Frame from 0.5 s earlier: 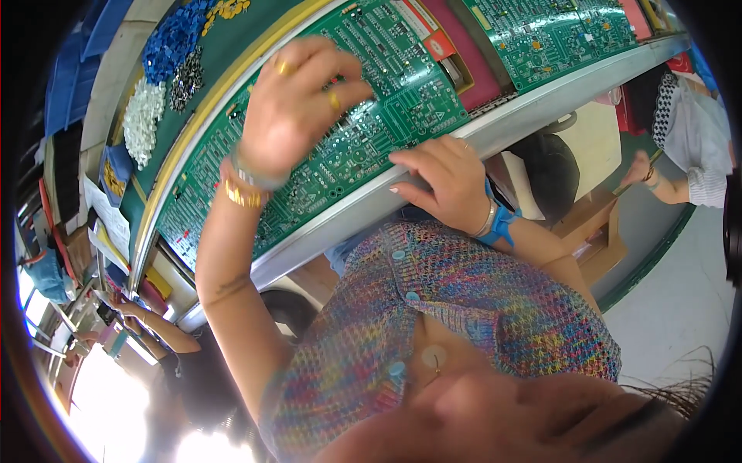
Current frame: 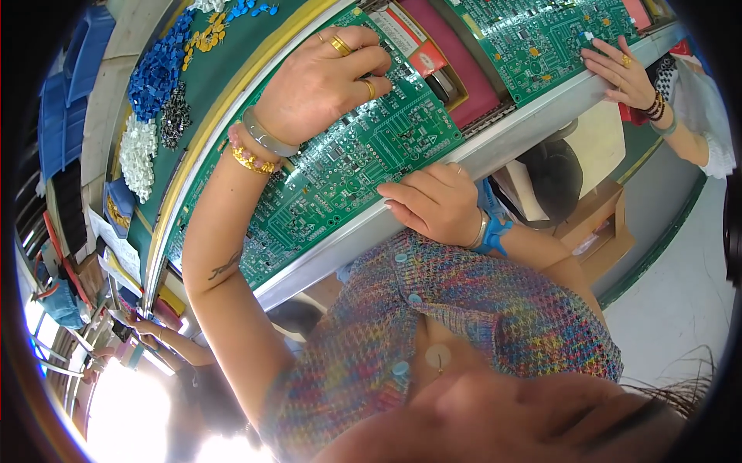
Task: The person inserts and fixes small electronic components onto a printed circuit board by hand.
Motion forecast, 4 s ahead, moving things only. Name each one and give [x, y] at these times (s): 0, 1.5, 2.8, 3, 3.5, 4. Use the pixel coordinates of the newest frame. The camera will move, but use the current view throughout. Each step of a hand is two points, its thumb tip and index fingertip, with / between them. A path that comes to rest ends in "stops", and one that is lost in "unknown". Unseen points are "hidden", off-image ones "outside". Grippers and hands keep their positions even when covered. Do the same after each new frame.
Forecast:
left hand: [363, 96]/[384, 84] [264, 230]/[264, 220] [349, 250]/[339, 251] [345, 251]/[336, 252] [320, 268]/[321, 252] [254, 181]/[262, 172]
right hand: [395, 204]/[385, 189] [347, 244]/[332, 220] [356, 246]/[361, 241] [355, 247]/[357, 242] [343, 252]/[337, 248] [349, 245]/[339, 234]

